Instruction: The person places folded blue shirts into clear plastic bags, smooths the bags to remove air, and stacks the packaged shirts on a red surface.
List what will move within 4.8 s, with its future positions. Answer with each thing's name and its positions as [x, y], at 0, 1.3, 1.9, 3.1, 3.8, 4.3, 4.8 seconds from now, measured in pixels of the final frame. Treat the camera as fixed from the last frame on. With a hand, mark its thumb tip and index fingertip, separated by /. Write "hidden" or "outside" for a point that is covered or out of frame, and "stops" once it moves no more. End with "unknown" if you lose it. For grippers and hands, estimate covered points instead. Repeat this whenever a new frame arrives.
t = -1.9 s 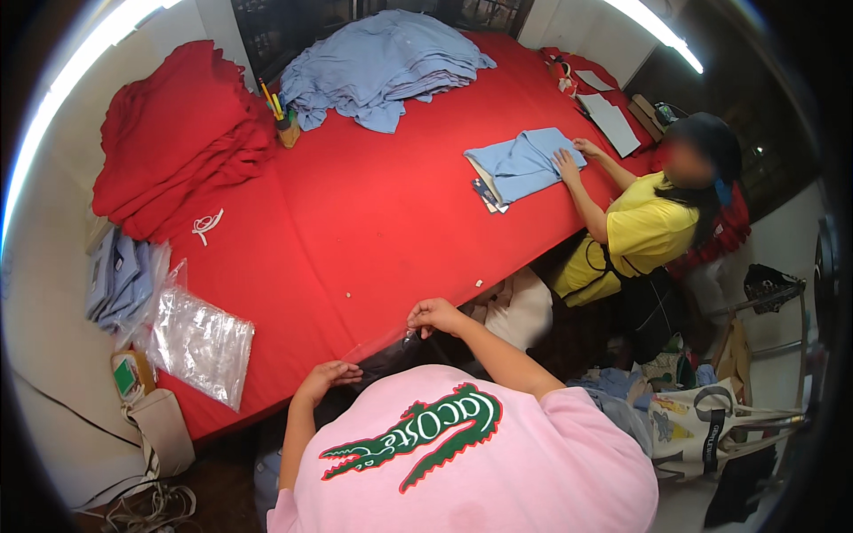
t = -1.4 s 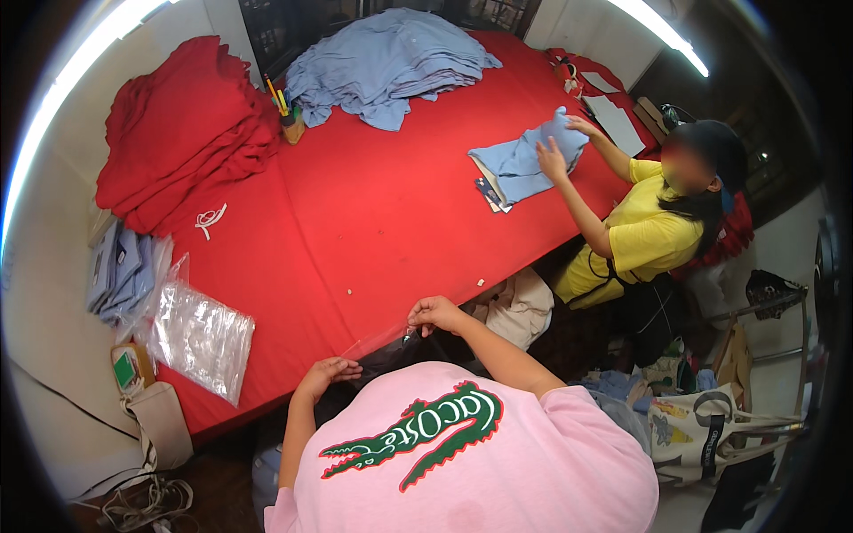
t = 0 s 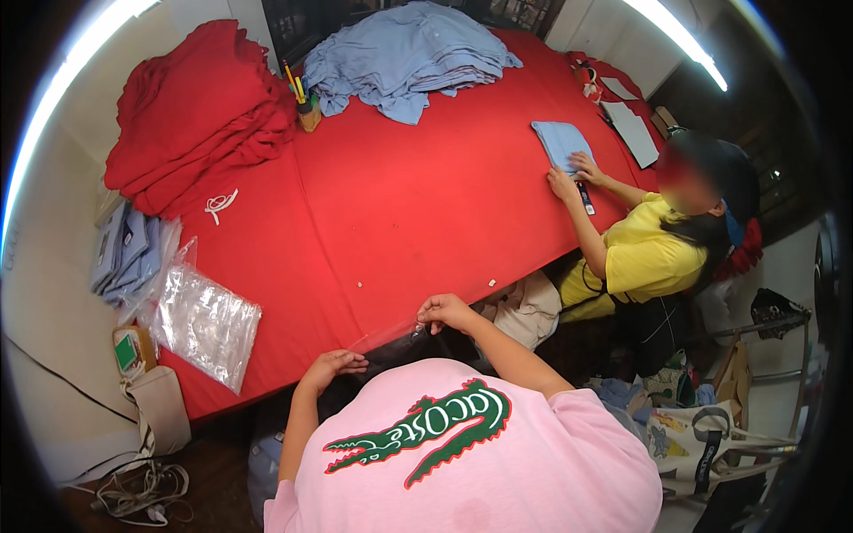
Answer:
clear plastic bag: [389, 344] [360, 349] stops
left hand: [351, 354]/[361, 358] [321, 355]/[332, 363] [326, 365]/[332, 369] stops
right hand: [420, 315]/[420, 316] [387, 325]/[388, 324] stops

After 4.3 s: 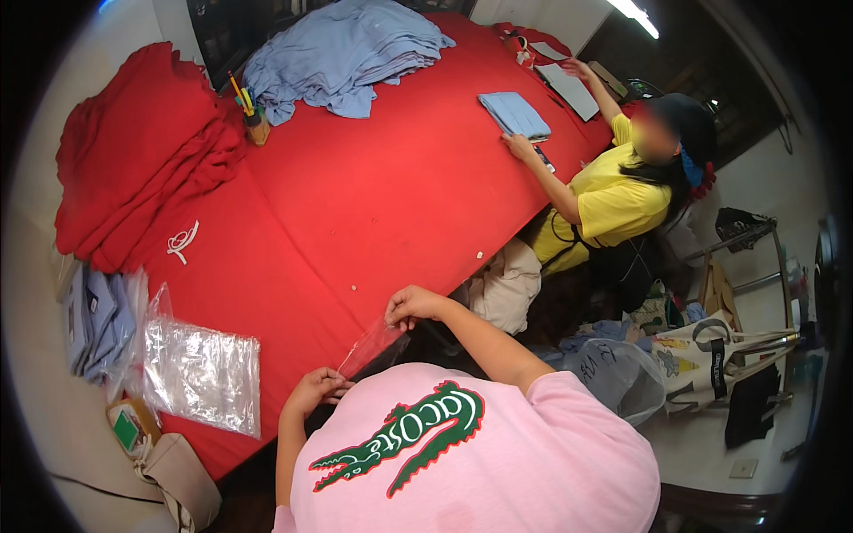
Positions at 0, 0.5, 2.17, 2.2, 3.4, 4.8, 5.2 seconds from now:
clear plastic bag: [372, 350] [371, 351] [457, 295] [457, 296] [447, 360] hidden hidden
folded blue shirt with tags: [514, 115] [514, 115] [418, 233] [418, 233] [393, 301] stops
blue thread snips: hidden hidden hidden hidden hidden [278, 103] [286, 71]
left hand: [339, 379]/[341, 381] [339, 379]/[341, 380] [415, 274]/[406, 279] [414, 271]/[405, 277] [424, 375]/[424, 370] [298, 419]/[300, 412] [294, 419]/[297, 407]
right hand: [389, 319]/[390, 321] [389, 319]/[389, 321] [473, 248]/[474, 245] [469, 247]/[471, 245] [463, 342]/[458, 340] [272, 105]/[275, 99] [277, 78]/[285, 73]

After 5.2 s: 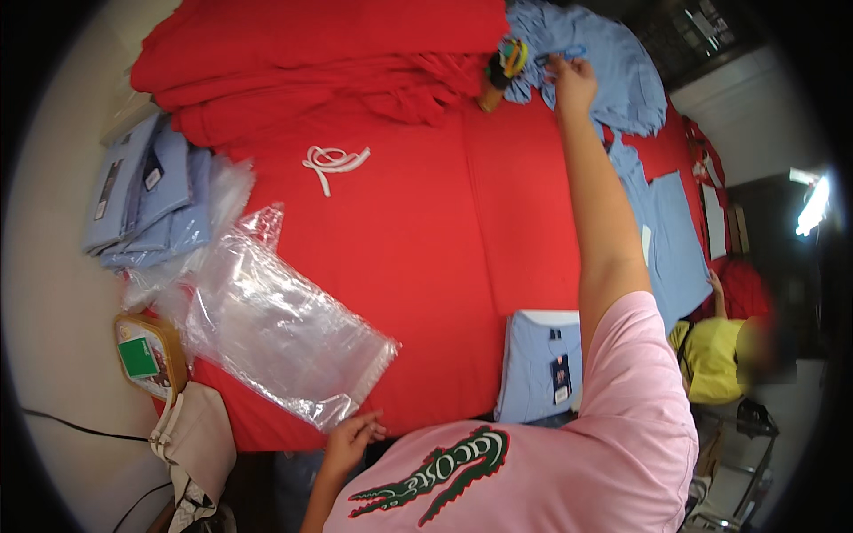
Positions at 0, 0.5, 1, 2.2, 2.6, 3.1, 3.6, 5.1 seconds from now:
clear plastic bag: hidden [473, 434] [508, 402] [516, 401] [516, 401] [518, 401] [513, 405] [546, 426]
blue thread snips: [565, 57] [587, 286] [567, 345] [553, 346] [551, 347] [582, 321] [547, 373] [596, 308]
left hand: [373, 425]/[380, 413] [463, 418]/[461, 416] [526, 363]/[524, 349] [529, 368]/[528, 362] [529, 368]/[527, 362] [530, 370]/[528, 363] [530, 366]/[523, 355] [520, 434]/[524, 422]
right hand: [553, 56]/[559, 57] [589, 281]/[588, 271] [563, 347]/[556, 340] [552, 354]/[540, 348] [549, 356]/[538, 353] [571, 330]/[568, 314] [539, 378]/[545, 375] [582, 363]/[589, 351]

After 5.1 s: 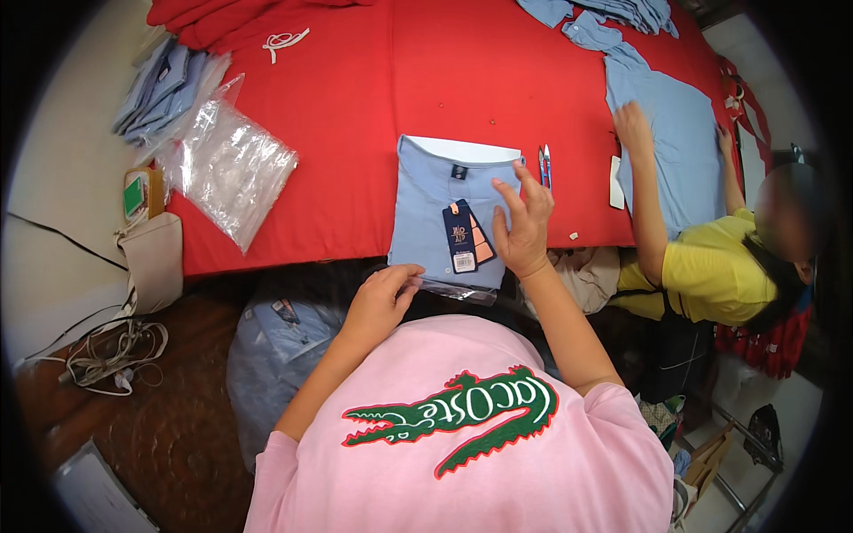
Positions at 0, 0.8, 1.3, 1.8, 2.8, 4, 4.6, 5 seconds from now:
clear plastic bag: [450, 289] [458, 313] [453, 283] [451, 265] [455, 266] [463, 268] [467, 266] [466, 253]
left hand: [413, 289]/[417, 271] [428, 311]/[426, 308] [416, 277]/[415, 273] [391, 235]/[390, 233] [398, 237]/[397, 236] [405, 252]/[403, 253] [411, 237]/[408, 235] [419, 217]/[414, 213]
right hand: [497, 209]/[492, 182] [500, 300]/[494, 295] [506, 251]/[499, 243] [500, 238]/[496, 233] [503, 213]/[501, 199] [395, 253]/[384, 248] [515, 242]/[513, 225] [514, 212]/[514, 207]

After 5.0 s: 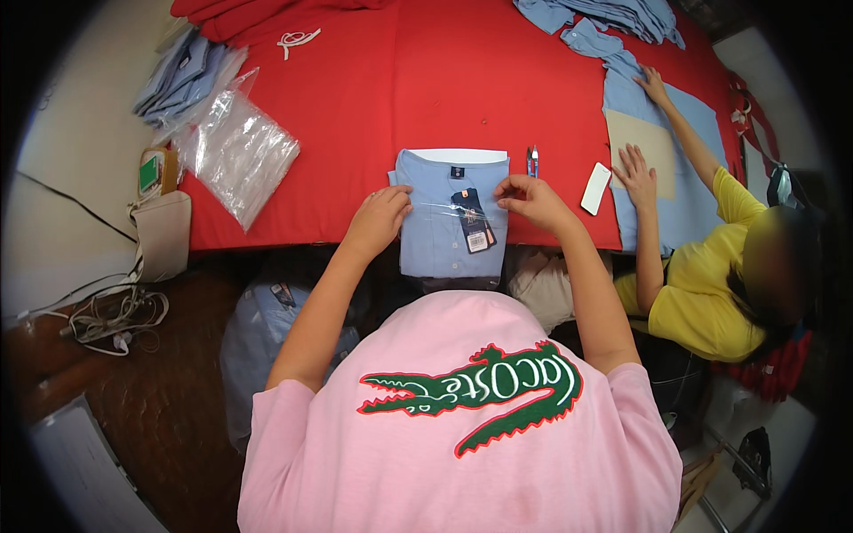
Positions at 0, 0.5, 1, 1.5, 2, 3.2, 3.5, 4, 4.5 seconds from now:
clear plastic bag: [452, 245] [455, 242] [450, 233] [450, 220] [452, 230] [400, 73] [404, 101] [416, 104] [404, 93]
folded blue shirt with tags: [452, 213] [455, 211] [453, 212] [451, 208] [454, 220] [429, 66] [412, 127] [426, 129] [416, 111]
left hand: [410, 208]/[405, 204] [405, 214]/[400, 213] [403, 202]/[397, 202] [404, 180]/[397, 179] [410, 193]/[409, 190] [374, 111]/[381, 75] [370, 200]/[383, 182] [434, 187]/[443, 150] [419, 134]/[424, 125]
right hand: [501, 209]/[501, 204] [509, 214]/[511, 210] [510, 193]/[515, 190] [500, 158]/[500, 151] [474, 194]/[475, 183] [504, 93]/[491, 69] [482, 187]/[473, 163] [473, 177]/[479, 172] [454, 154]/[457, 158]

